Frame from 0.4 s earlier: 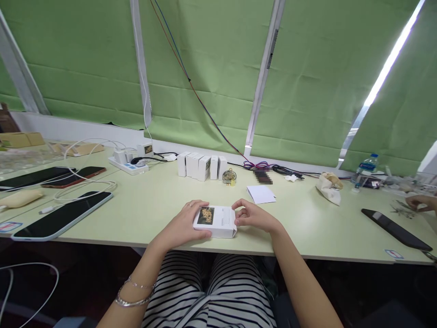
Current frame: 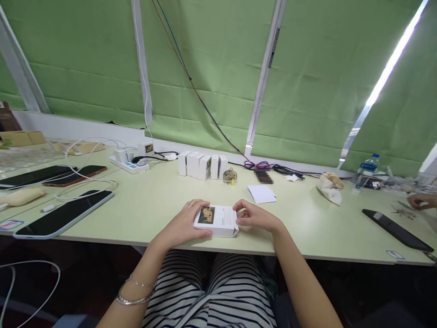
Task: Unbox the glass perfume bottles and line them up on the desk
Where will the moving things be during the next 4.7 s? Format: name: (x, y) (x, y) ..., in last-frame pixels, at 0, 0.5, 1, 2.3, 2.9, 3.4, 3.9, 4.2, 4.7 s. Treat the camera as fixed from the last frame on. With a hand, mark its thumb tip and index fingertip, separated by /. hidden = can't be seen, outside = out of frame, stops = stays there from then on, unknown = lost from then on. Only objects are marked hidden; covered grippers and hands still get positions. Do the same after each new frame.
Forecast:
white perfume box with printed picture: (216, 220) (216, 220) (215, 219) (215, 220) (213, 218) (213, 209) (223, 209) (235, 214) (234, 205)
white cardboard insert: (262, 193) (262, 193) (262, 193) (262, 193) (262, 193) (257, 194) (253, 197) (253, 195) (260, 196)
left hand: (209, 232)/(210, 206) (209, 232)/(210, 206) (209, 232)/(210, 206) (209, 232)/(210, 207) (210, 231)/(211, 206) (204, 218)/(203, 202) (205, 223)/(212, 209) (208, 231)/(219, 214) (207, 223)/(210, 203)
right hand: (236, 223)/(235, 213) (235, 223)/(234, 212) (234, 216)/(238, 219) (237, 230)/(232, 210) (234, 225)/(233, 207) (258, 191)/(259, 187) (256, 208)/(260, 191) (255, 204)/(261, 187) (231, 216)/(228, 183)

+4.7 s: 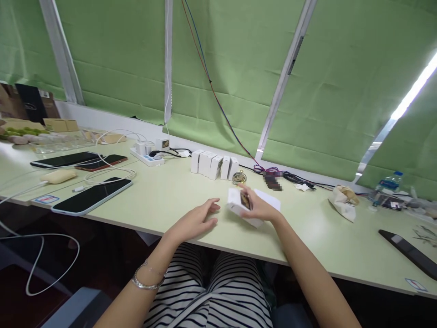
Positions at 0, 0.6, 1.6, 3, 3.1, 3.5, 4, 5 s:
white cardboard insert: (270, 200) (270, 200) (273, 219) (208, 214) (208, 216) (207, 217) (205, 217) (201, 224)
left hand: (217, 220)/(221, 201) (216, 218)/(219, 198) (214, 220)/(219, 199) (203, 198)/(203, 195) (201, 197)/(202, 194) (205, 201)/(204, 196) (201, 197)/(200, 193) (187, 191)/(188, 188)
right hand: (240, 216)/(240, 184) (250, 207)/(257, 176) (277, 240)/(274, 211) (209, 225)/(217, 202) (212, 220)/(218, 202) (213, 214)/(214, 205) (207, 242)/(215, 201) (201, 252)/(209, 215)

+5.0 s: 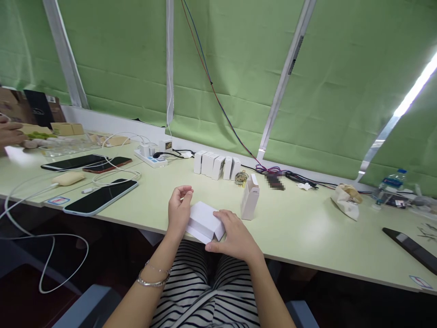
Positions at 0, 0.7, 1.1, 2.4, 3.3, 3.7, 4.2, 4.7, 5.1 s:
white cardboard insert: (206, 222) (210, 215) (210, 198) (207, 207) (206, 211) (206, 212) (206, 213) (208, 214) (205, 209)
left hand: (191, 191)/(191, 189) (194, 190)/(194, 189) (198, 189)/(198, 192) (196, 189)/(197, 191) (200, 191)/(200, 195) stops
right hand: (205, 249)/(213, 214) (214, 231)/(220, 209) (218, 208)/(216, 203) (228, 209)/(222, 199) (216, 222)/(220, 197) (205, 237)/(220, 200) (208, 234)/(220, 202) (209, 232)/(220, 201) (217, 220)/(215, 196)

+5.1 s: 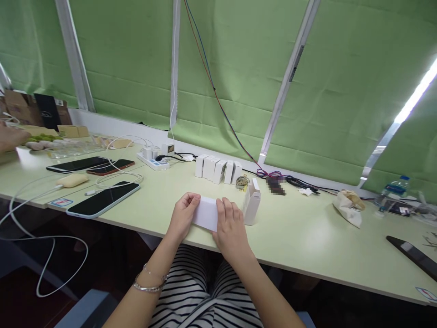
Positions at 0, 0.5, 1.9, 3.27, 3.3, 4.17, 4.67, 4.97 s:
white perfume box with printed picture: (252, 203) (252, 203) (249, 211) (246, 205) (244, 203) (211, 186) stops
white cardboard insert: (207, 213) (213, 200) (253, 175) (250, 191) (248, 190) (214, 172) stops
round glass perfume bottle: (242, 183) (242, 183) (242, 183) (242, 183) (242, 183) (248, 181) (250, 180) (239, 197)
left hand: (201, 195)/(200, 200) (188, 190)/(187, 190) (254, 214)/(250, 181) (255, 211)/(245, 178) (253, 208)/(240, 177) (232, 187)/(230, 175) (239, 198)/(240, 189) (240, 203)/(239, 194)
right hand: (219, 225)/(217, 200) (223, 216)/(226, 189) (250, 186)/(252, 173) (261, 186)/(253, 178) (264, 184)/(257, 177) unknown

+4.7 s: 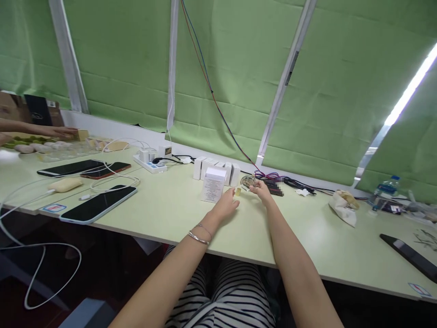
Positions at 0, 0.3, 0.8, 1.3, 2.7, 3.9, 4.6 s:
round glass perfume bottle: (249, 182) (239, 199) (240, 205) stops
left hand: (238, 200)/(239, 191) (239, 205)/(238, 196) (239, 212)/(241, 205) stops
right hand: (249, 185)/(249, 183) (242, 205)/(243, 199) (229, 188)/(229, 185) (244, 183)/(239, 181) (248, 193)/(241, 187) (243, 195)/(243, 193) (244, 196)/(242, 195)

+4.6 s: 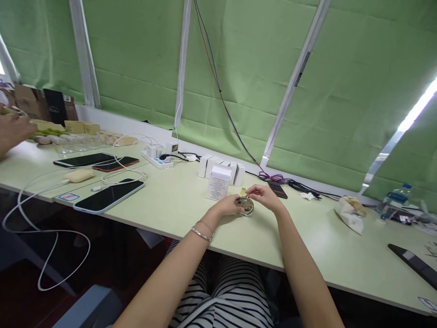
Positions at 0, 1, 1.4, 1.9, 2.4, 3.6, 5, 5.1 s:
left hand: (244, 212)/(243, 204) (244, 212)/(243, 205) (244, 211)/(243, 204) (244, 211)/(243, 205) (244, 211)/(244, 206) (243, 215)/(247, 207) (250, 189)/(251, 186) (253, 187)/(253, 189)

